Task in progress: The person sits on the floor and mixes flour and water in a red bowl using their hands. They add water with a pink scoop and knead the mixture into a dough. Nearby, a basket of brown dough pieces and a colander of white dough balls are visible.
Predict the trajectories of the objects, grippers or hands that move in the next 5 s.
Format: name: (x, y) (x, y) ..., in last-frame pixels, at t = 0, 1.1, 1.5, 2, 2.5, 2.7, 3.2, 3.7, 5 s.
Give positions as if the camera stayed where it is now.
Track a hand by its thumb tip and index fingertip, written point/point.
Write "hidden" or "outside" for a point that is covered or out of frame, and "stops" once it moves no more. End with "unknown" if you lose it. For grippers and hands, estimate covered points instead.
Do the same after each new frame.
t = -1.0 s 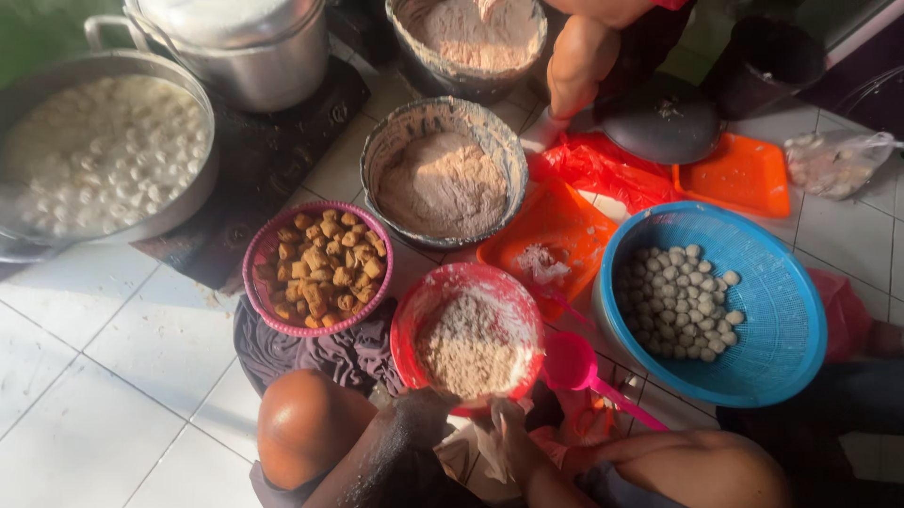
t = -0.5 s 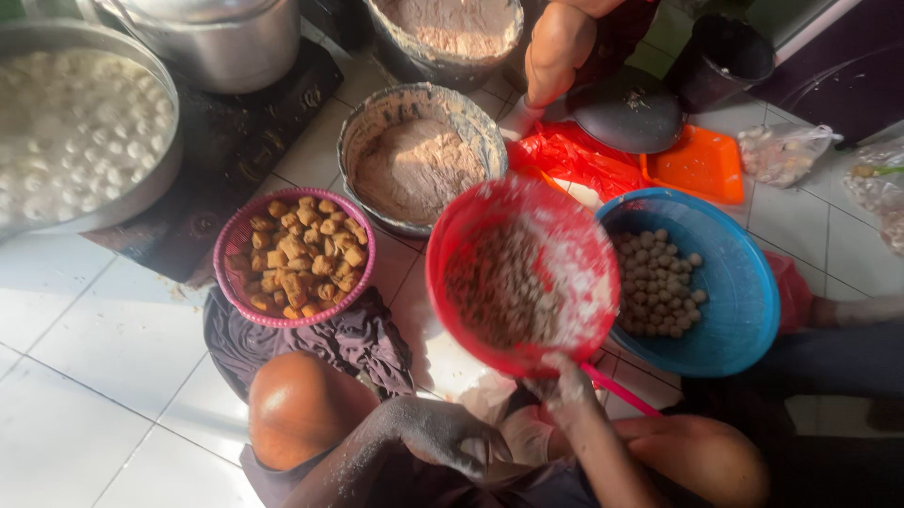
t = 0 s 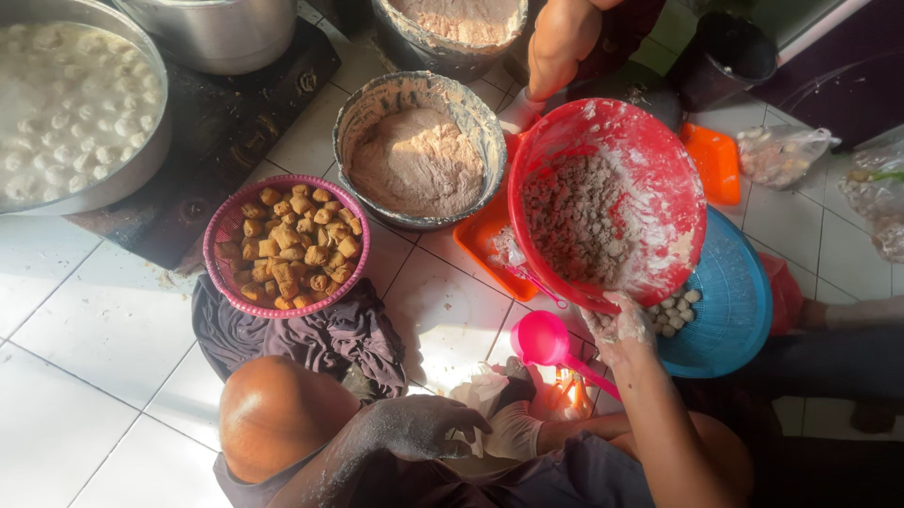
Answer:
red plastic mixing bowl: (607, 205) (598, 198) (585, 199) (566, 199) (560, 184) (559, 186) (596, 157) (616, 152) (616, 152)
left hand: (465, 459)/(490, 434) (441, 404)/(444, 388) (446, 407)/(447, 385) (447, 413)/(447, 390) (449, 410)/(448, 388) (449, 413)/(449, 391) (437, 409)/(439, 387) (395, 326)/(387, 290) (345, 322)/(331, 288)
right hand: (613, 296)/(606, 293) (602, 275)/(592, 275) (589, 264)/(578, 262) (573, 262)/(563, 262) (569, 253)/(563, 254) (571, 255)/(567, 255) (619, 221)/(611, 222) (667, 300)/(657, 294) (595, 396)/(607, 375)

